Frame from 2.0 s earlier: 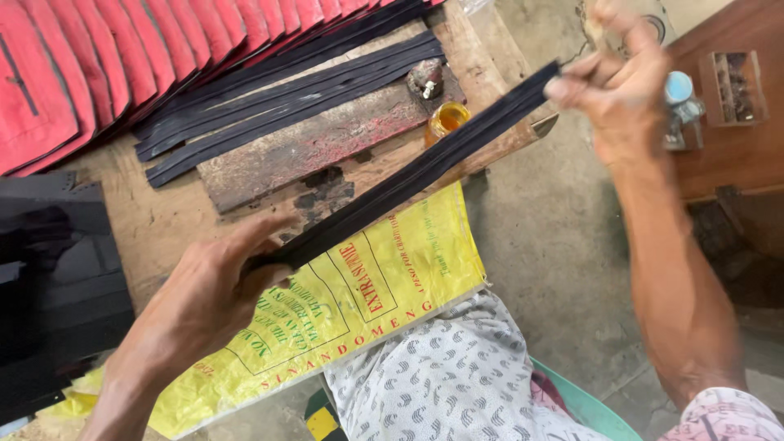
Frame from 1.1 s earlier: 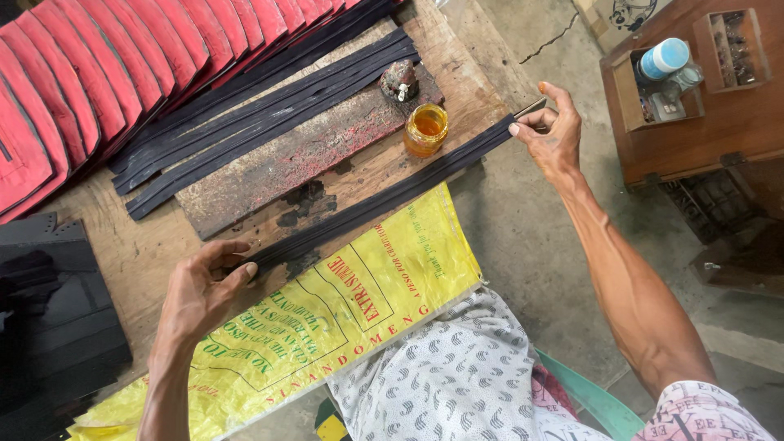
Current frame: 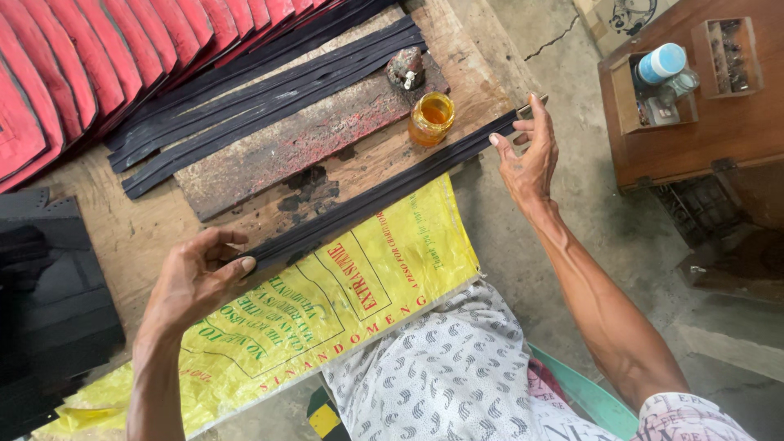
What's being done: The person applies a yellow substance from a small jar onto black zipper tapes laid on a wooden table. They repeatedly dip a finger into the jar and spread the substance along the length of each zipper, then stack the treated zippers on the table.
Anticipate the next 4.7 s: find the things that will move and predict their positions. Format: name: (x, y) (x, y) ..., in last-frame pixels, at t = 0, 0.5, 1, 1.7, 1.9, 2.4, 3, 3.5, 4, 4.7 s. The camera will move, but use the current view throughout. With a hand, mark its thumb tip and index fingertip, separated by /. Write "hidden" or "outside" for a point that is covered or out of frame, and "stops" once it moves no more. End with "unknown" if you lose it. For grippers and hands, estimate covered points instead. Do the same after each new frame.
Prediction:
right hand: (493, 142)/(535, 95) (454, 164)/(519, 100) (431, 178)/(498, 97) (479, 127)/(449, 112) (469, 134)/(436, 117) (481, 130)/(450, 119) (508, 173)/(517, 125) (494, 186)/(508, 122) (484, 200)/(477, 140) (513, 183)/(505, 130)

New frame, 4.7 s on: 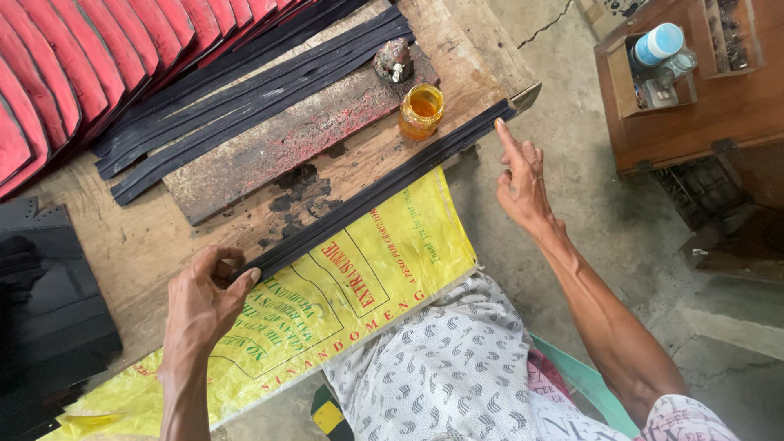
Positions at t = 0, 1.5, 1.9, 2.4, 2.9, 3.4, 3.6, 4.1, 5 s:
right hand: (510, 178)/(500, 125) (457, 197)/(476, 136) (437, 237)/(413, 182) (481, 123)/(445, 98) (463, 101)/(429, 101) (548, 75)/(538, 80) (454, 200)/(457, 142) (432, 234)/(442, 160) (427, 234)/(414, 179)

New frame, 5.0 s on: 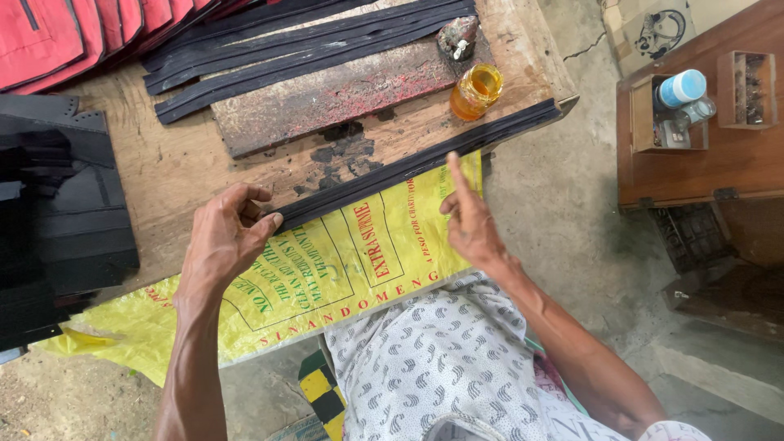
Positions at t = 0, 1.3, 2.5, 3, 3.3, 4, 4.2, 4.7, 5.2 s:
right hand: (453, 215)/(454, 157) (515, 99)/(493, 95) (419, 233)/(441, 165) (385, 251)/(409, 180) (371, 261)/(370, 199) (362, 268)/(321, 221) (383, 254)/(336, 214) (491, 209)/(478, 151) (525, 99)/(499, 96)

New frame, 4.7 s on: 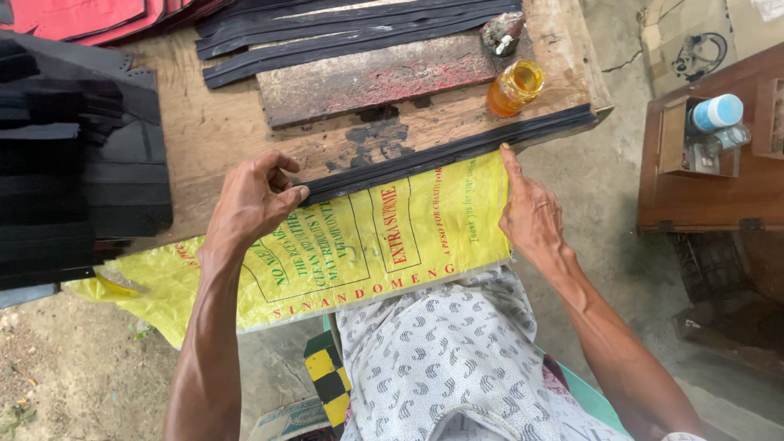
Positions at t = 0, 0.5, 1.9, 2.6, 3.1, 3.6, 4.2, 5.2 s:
right hand: (514, 206)/(509, 146) (562, 100)/(536, 93) (353, 251)/(376, 176) (370, 246)/(321, 199) (400, 235)/(362, 184) (427, 196)/(414, 173) (550, 88)/(548, 88) (410, 237)/(394, 178)

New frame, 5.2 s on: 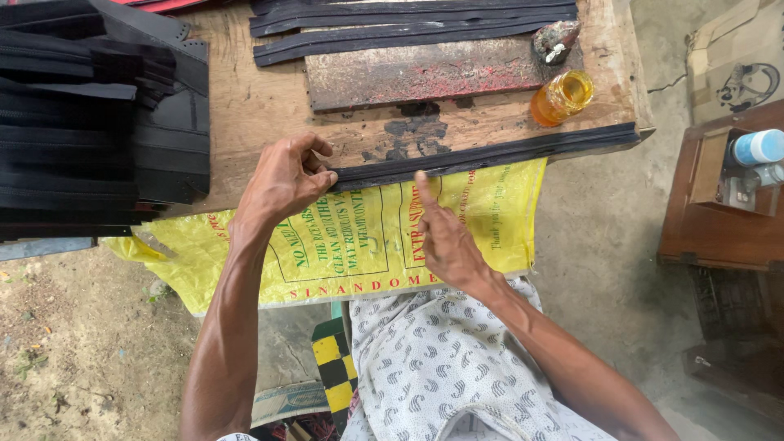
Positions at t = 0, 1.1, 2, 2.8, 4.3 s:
black zipper tape: (480, 157) (466, 159) (466, 161) (465, 162) (474, 170)
right hand: (431, 236)/(425, 175) (574, 196)/(560, 155) (627, 180)/(614, 142) (571, 198)/(559, 156) (630, 141)/(646, 102)

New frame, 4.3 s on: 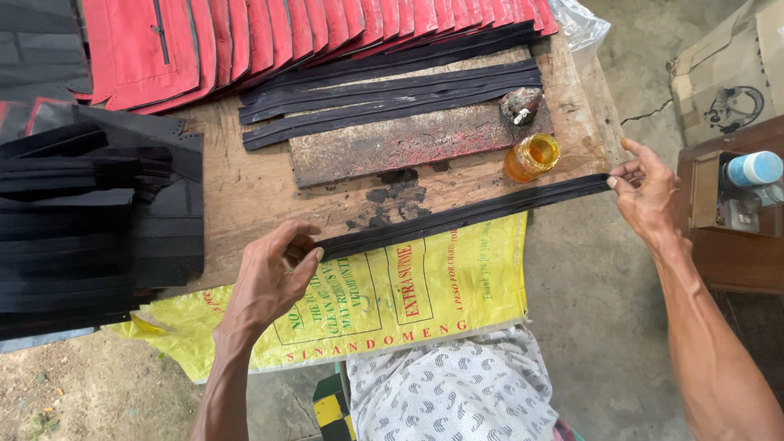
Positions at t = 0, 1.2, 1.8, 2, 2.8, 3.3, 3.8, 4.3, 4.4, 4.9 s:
black zipper tape: (463, 216) (365, 151) (356, 172) (358, 168) (358, 168) (358, 168) (369, 160) (358, 205) (340, 231) (300, 270)
black zipper tape: (392, 108) (392, 108) (442, 107) (447, 105) (449, 107) (418, 119) (412, 117) (413, 119) (412, 119) (410, 124)
black zipper tape: (387, 89) (387, 89) (439, 87) (442, 85) (446, 86) (414, 100) (408, 100) (408, 100) (408, 100) (404, 104)
crusty cone-shaped weight: (521, 107) (521, 107) (566, 116) (568, 116) (591, 130) (585, 133) (579, 137) (572, 141) stops
left hand: (317, 255)/(317, 232) (203, 178)/(199, 167) (197, 234)/(206, 223) (198, 185)/(193, 176) (336, 110)/(338, 102) (309, 137)/(308, 125) (286, 210)/(274, 181) (260, 292)/(262, 264) (230, 316)/(229, 296) (175, 349)/(170, 317)
right hand: (613, 179)/(624, 142) (531, 78)/(534, 41) (582, 104)/(602, 66) (586, 108)/(606, 66) (611, 134)/(635, 72) (535, 115)/(535, 112) (504, 99)/(488, 56) (462, 109)/(438, 62) (460, 113)/(436, 67) (456, 108)/(424, 67)

